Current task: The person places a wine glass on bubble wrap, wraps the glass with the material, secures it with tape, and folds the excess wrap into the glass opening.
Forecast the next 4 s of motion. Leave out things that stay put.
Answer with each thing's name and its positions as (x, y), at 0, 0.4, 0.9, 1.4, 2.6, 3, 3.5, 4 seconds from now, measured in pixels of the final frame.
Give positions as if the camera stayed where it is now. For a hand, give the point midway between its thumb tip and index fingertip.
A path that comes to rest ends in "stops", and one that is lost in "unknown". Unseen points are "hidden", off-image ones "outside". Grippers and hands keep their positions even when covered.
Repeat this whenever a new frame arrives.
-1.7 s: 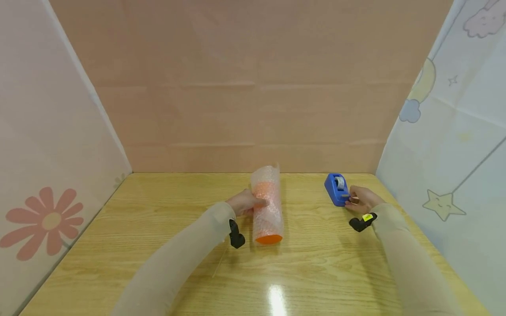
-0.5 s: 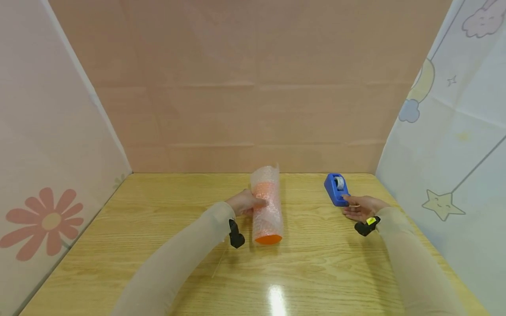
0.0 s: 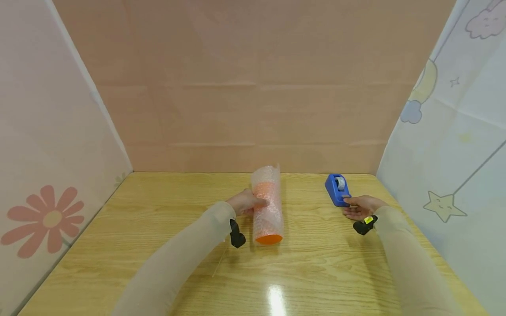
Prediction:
piece of clear tape: (346, 201) (345, 201) (345, 201) (348, 204) (279, 182) (274, 183) (271, 186) hidden
right hand: (350, 206) (350, 206) (349, 204) (352, 208) (284, 186) (278, 188) (275, 190) unknown

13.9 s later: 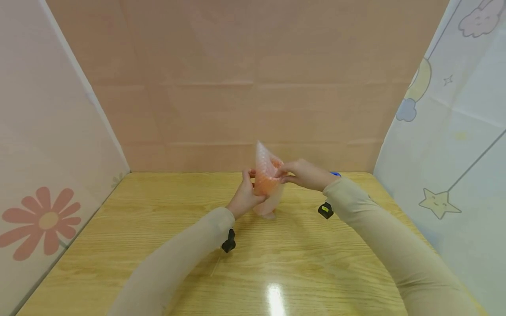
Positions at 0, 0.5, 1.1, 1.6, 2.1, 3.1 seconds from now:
left hand: (266, 185) (265, 185) (265, 184) (262, 173) (267, 159) unknown

